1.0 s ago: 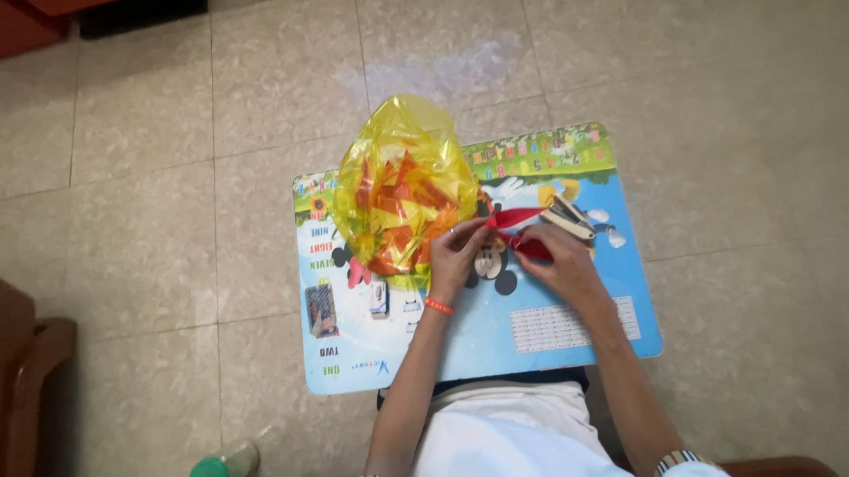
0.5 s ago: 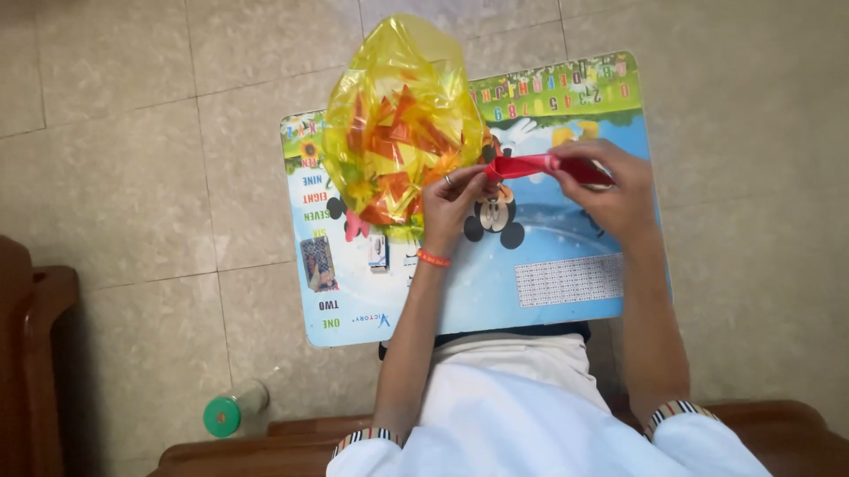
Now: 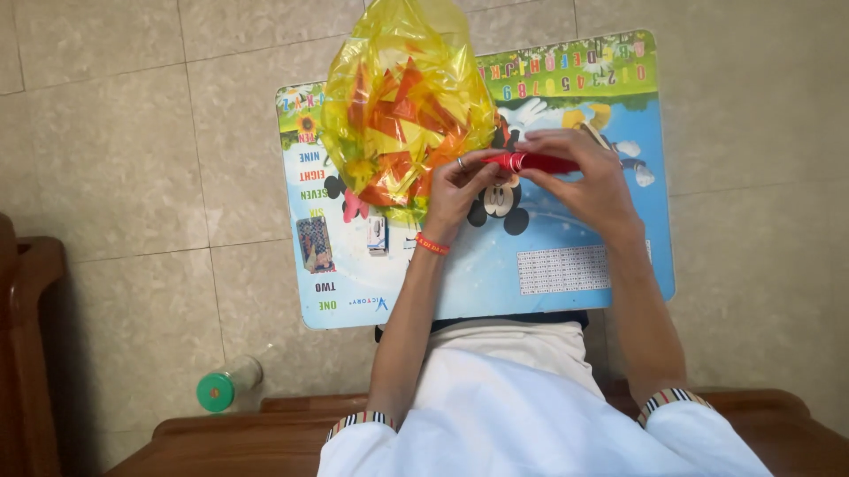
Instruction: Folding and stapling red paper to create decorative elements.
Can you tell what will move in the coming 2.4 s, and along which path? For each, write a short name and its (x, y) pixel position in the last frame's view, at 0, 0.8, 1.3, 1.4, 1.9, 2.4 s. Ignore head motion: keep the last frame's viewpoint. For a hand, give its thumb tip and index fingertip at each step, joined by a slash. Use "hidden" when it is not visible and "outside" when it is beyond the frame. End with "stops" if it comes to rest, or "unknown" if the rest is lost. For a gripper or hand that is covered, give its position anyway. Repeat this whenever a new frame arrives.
red folded paper strip: (533, 163) (532, 147) (532, 138) stops
left hand: (493, 167)/(502, 153) (497, 168)/(506, 149) (501, 168)/(507, 148) (498, 164)/(507, 144) (509, 176)/(509, 149) (513, 176)/(512, 143)
right hand: (527, 175)/(531, 146) (513, 175)/(522, 167) (517, 171)/(527, 159) (522, 173)/(529, 160) (523, 174)/(526, 165) (525, 159)/(519, 163)

